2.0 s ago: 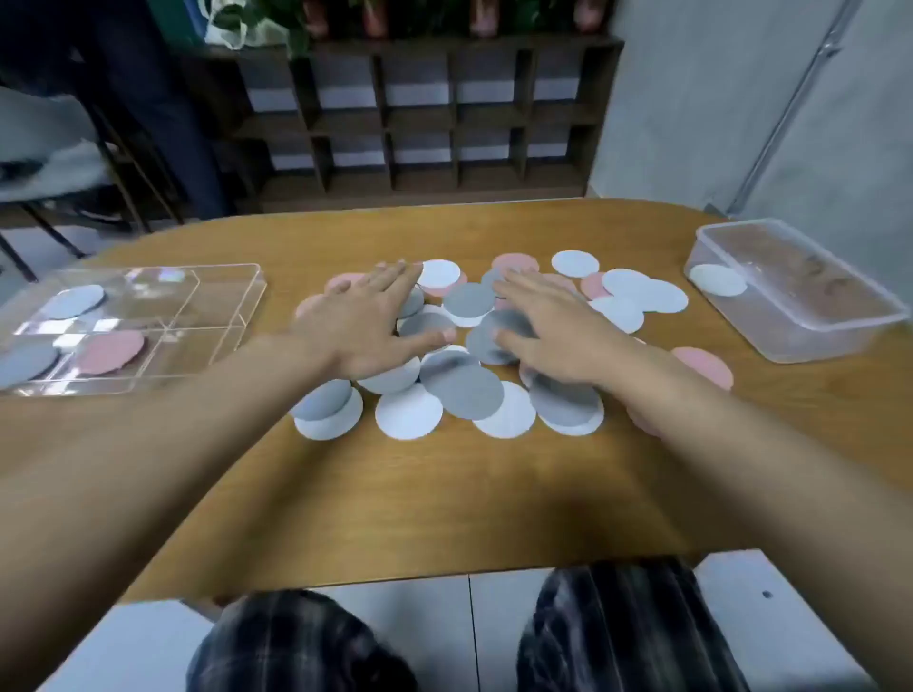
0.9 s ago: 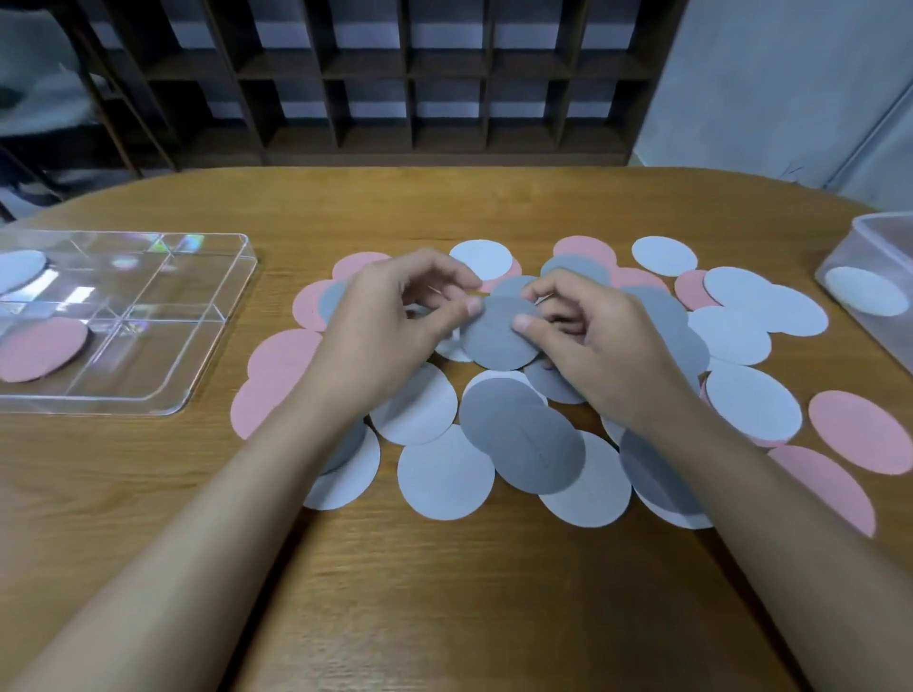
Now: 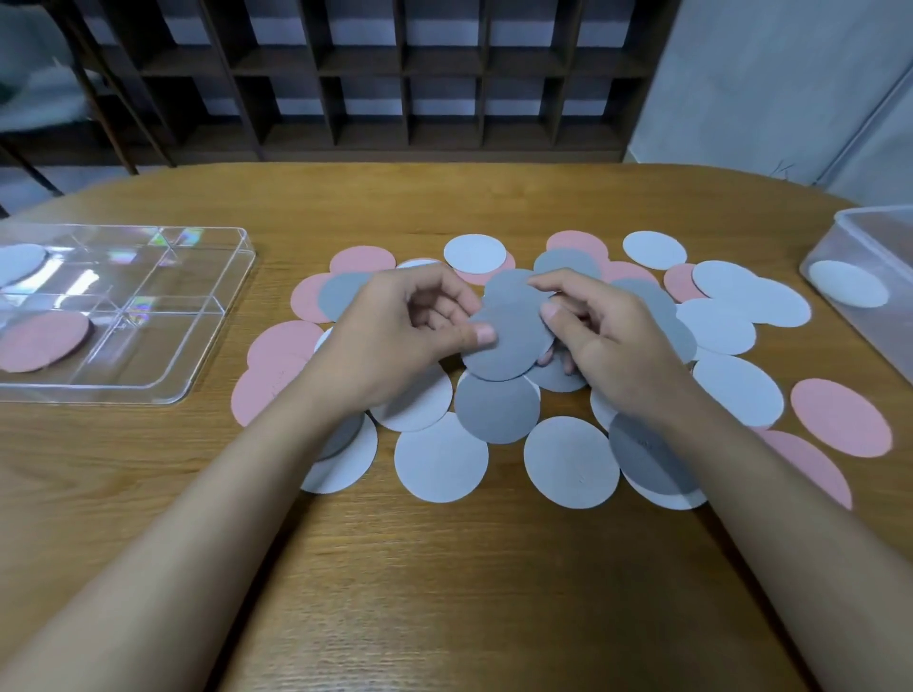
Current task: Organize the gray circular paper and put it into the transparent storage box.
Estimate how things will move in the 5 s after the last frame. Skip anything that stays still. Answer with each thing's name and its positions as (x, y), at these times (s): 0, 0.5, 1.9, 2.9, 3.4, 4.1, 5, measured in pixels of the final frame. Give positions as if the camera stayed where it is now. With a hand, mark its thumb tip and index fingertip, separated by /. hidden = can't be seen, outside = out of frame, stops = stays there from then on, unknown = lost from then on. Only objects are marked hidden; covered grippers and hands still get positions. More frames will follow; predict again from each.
stack of gray paper circles: (516, 304) (508, 328) (503, 325) (517, 317) (506, 326) (486, 333) (526, 311)
gray paper circle: hidden hidden hidden (390, 326) (420, 368) (486, 335) hidden
left hand: (489, 341)/(473, 323) (481, 324)/(470, 317) (471, 314)/(456, 304) (429, 349)/(417, 320) (453, 326)/(443, 308) (480, 313)/(465, 304) (438, 291)/(441, 269)
right hand: (550, 302)/(522, 288) (532, 313)/(508, 294) (543, 298)/(509, 302) (549, 302)/(523, 286) (539, 308)/(513, 295) (526, 310)/(487, 292) (548, 306)/(527, 278)

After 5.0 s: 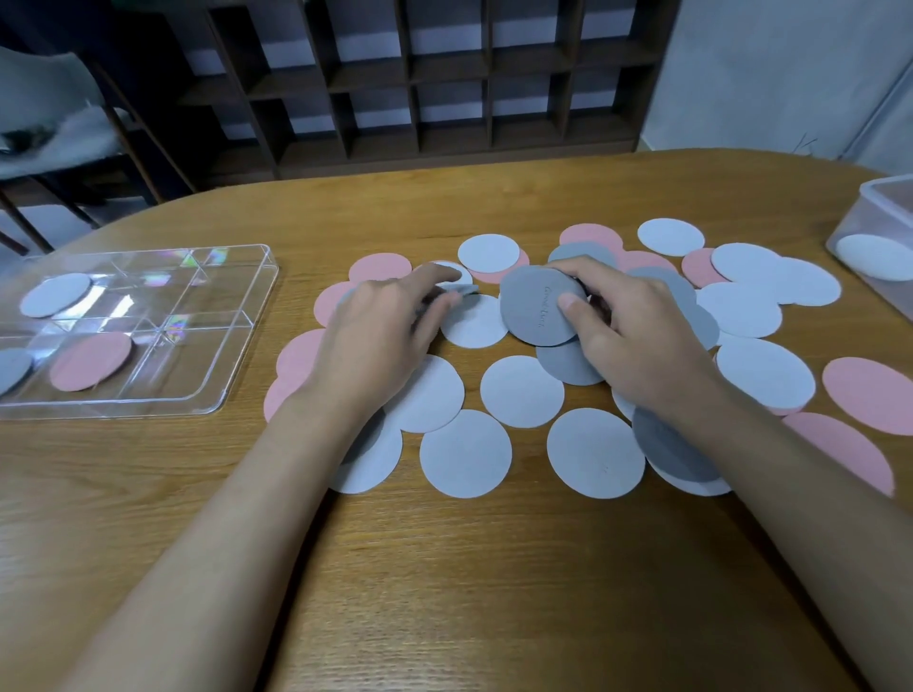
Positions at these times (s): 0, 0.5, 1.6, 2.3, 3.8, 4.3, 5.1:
stack of gray paper circles: (541, 305) (550, 300) (513, 319) (487, 307) (469, 321) (482, 328) (484, 329)
gray paper circle: (452, 287) (482, 303) hidden hidden hidden hidden hidden
gray paper circle: hidden hidden (370, 313) (390, 317) hidden hidden hidden
gray paper circle: (364, 434) (364, 434) (364, 434) (364, 434) (364, 434) (341, 417) (408, 374)
left hand: (453, 291)/(455, 271) (458, 291)/(469, 244) (396, 329)/(376, 293) (371, 299)/(374, 269) (418, 320)/(412, 309) (373, 425)/(351, 377) (407, 362)/(401, 296)
right hand: (563, 299)/(541, 273) (574, 287)/(549, 262) (536, 317)/(508, 275) (513, 299)/(494, 265) (495, 318)/(469, 278) (509, 324)/(480, 281) (523, 313)/(480, 283)

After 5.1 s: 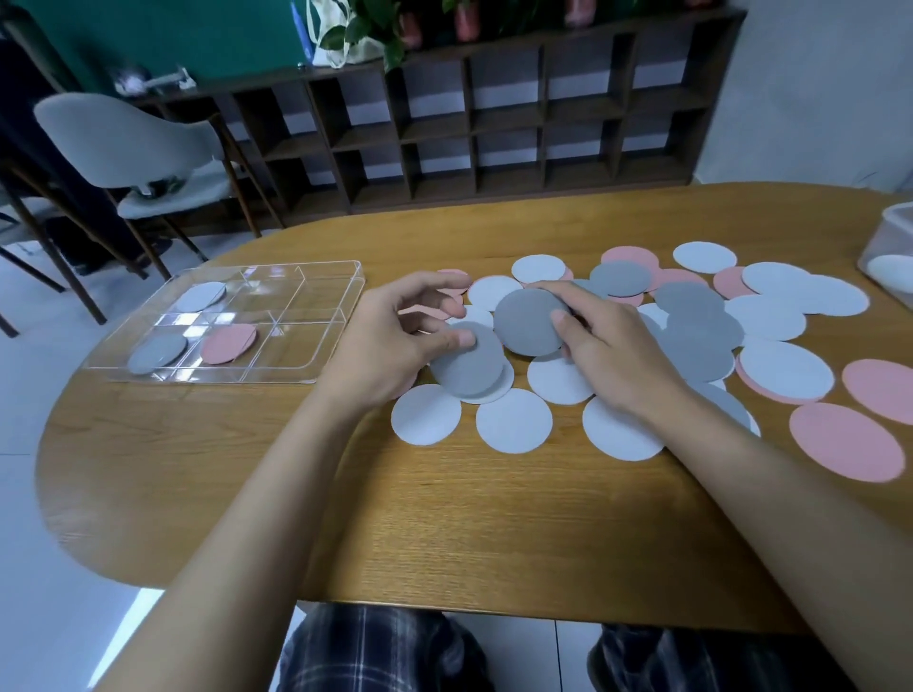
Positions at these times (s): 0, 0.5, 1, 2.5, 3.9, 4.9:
stack of gray paper circles: (531, 322) (546, 306) (544, 315) (642, 295) (652, 289) (616, 309)
gray paper circle: (468, 358) (543, 310) hidden hidden hidden hidden
left hand: (469, 343)/(467, 292) (542, 291)/(525, 262) (542, 307)/(522, 275) (599, 313)/(594, 317) (625, 349)/(601, 335) (584, 311)/(585, 289)
right hand: (563, 309)/(529, 286) (586, 287)/(547, 268) (566, 312)/(550, 267) (666, 292)/(650, 252) (676, 281)/(660, 248) (636, 304)/(620, 267)

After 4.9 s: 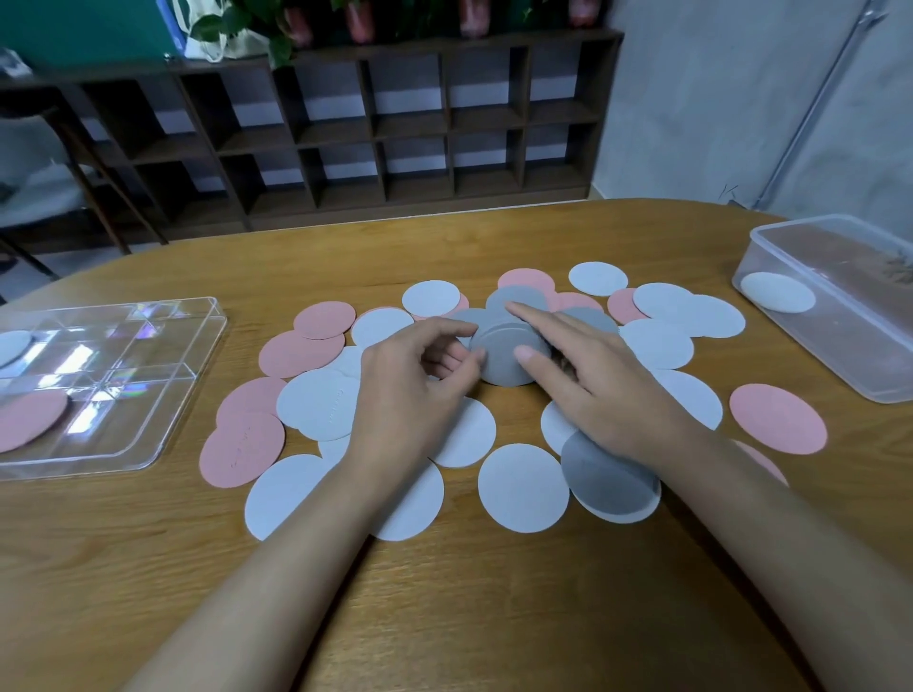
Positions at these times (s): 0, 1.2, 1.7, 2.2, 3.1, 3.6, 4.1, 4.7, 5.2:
stack of gray paper circles: (509, 350) (545, 326) (513, 352) (511, 359) (555, 325) (553, 332) (516, 357) (519, 355) (621, 330)
gray paper circle: (469, 320) (479, 342) (509, 363) hidden hidden hidden hidden hidden hidden
gray paper circle: (609, 472) (609, 472) (609, 472) (609, 472) (605, 465) (553, 402) (516, 363) hidden hidden
left hand: (475, 353)/(474, 328) (458, 344)/(466, 283) (487, 359)/(483, 304) (493, 357)/(489, 325) (598, 492)/(608, 405) (524, 385)/(529, 341) (489, 351)/(481, 311) (494, 354)/(482, 297) (564, 400)/(557, 376)
right hand: (529, 345)/(511, 301) (569, 320)/(554, 281) (553, 330)/(517, 302) (531, 352)/(509, 307) (579, 319)/(561, 293) (574, 321)/(549, 286) (559, 338)/(518, 308) (537, 352)/(523, 315) (647, 325)/(634, 301)

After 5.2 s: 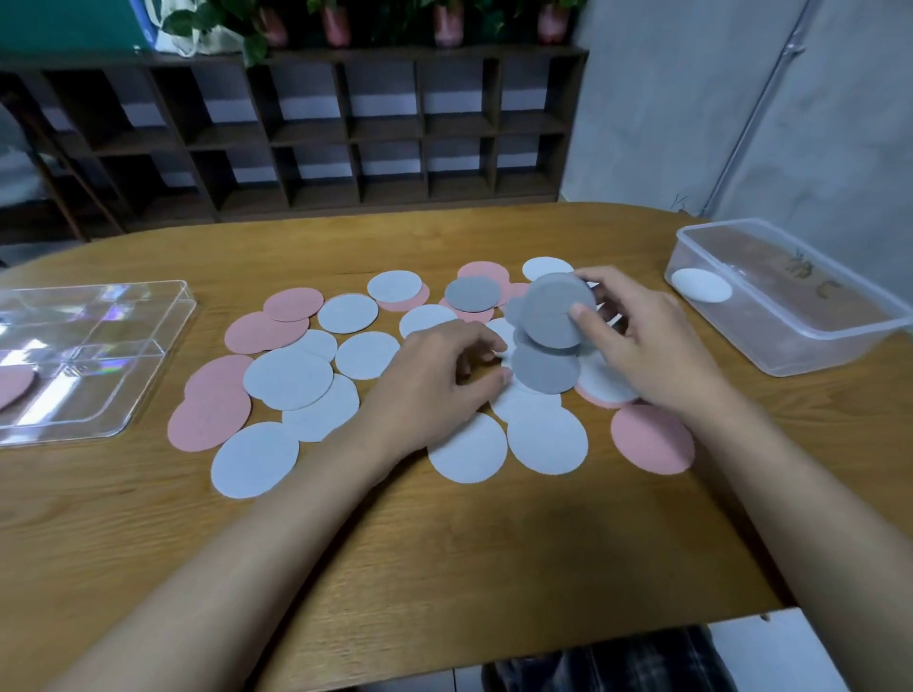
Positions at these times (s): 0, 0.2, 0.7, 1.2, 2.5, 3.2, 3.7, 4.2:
stack of gray paper circles: (556, 311) (596, 306) (578, 306) (543, 334) (588, 309) (558, 328) (551, 333) (606, 301)
gray paper circle: (545, 365) (551, 363) (548, 346) (543, 336) hidden hidden hidden hidden
gray paper circle: hidden (548, 334) hidden hidden (530, 354) (553, 339) hidden hidden
left hand: (506, 373)/(501, 352) (552, 368)/(527, 333) (520, 349)/(519, 319) (519, 334)/(511, 304) (547, 360)/(539, 324) (520, 333)/(526, 288) (526, 331)/(524, 307) (548, 366)/(535, 309)
right hand: (577, 307)/(567, 286) (616, 303)/(607, 280) (599, 305)/(596, 261) (584, 326)/(560, 280) (612, 310)/(602, 281) (591, 322)/(573, 276) (569, 330)/(564, 279) (625, 298)/(621, 270)

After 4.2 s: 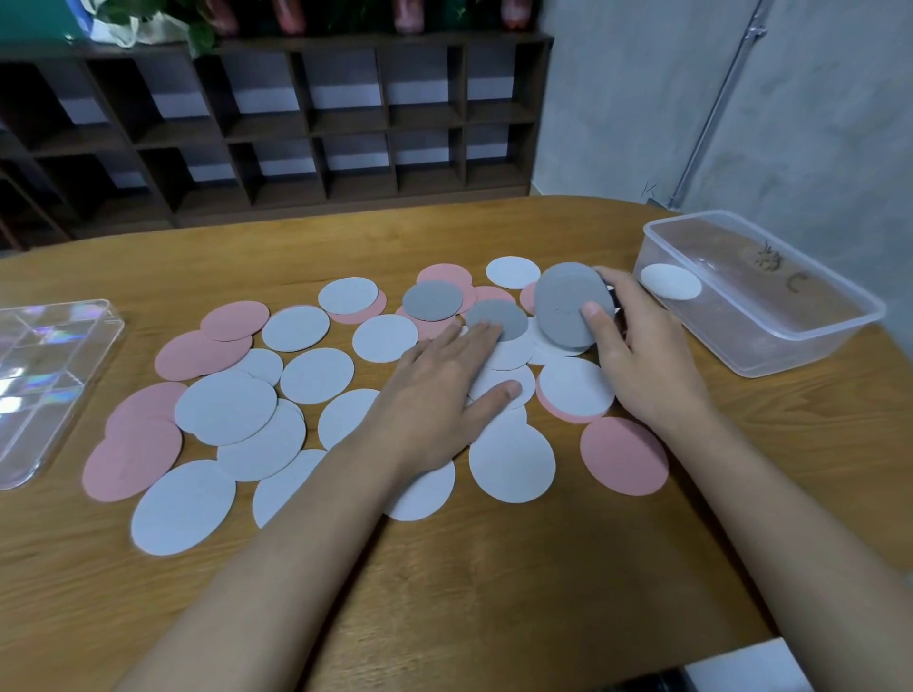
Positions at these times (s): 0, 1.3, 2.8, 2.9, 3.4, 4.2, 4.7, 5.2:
stack of gray paper circles: (572, 305) (520, 335) (538, 323) (536, 323) (535, 324) (539, 321) (518, 332) (514, 336)
gray paper circle: (495, 320) (513, 347) hidden hidden hidden hidden hidden hidden
gray paper circle: (432, 300) (432, 300) (437, 301) (434, 309) (442, 311) (457, 310) (517, 341) hidden
left hand: (513, 379)/(498, 317) (478, 339)/(479, 289) (449, 326)/(427, 280) (449, 326)/(423, 276) (457, 328)/(427, 276) (437, 305)/(426, 249) (493, 339)/(476, 296) (499, 338)/(481, 293)
right hand: (592, 303)/(587, 272) (557, 322)/(534, 288) (552, 330)/(545, 283) (549, 331)/(544, 283) (549, 332)/(541, 285) (554, 328)/(547, 280) (560, 323)/(529, 287) (529, 344)/(532, 273)

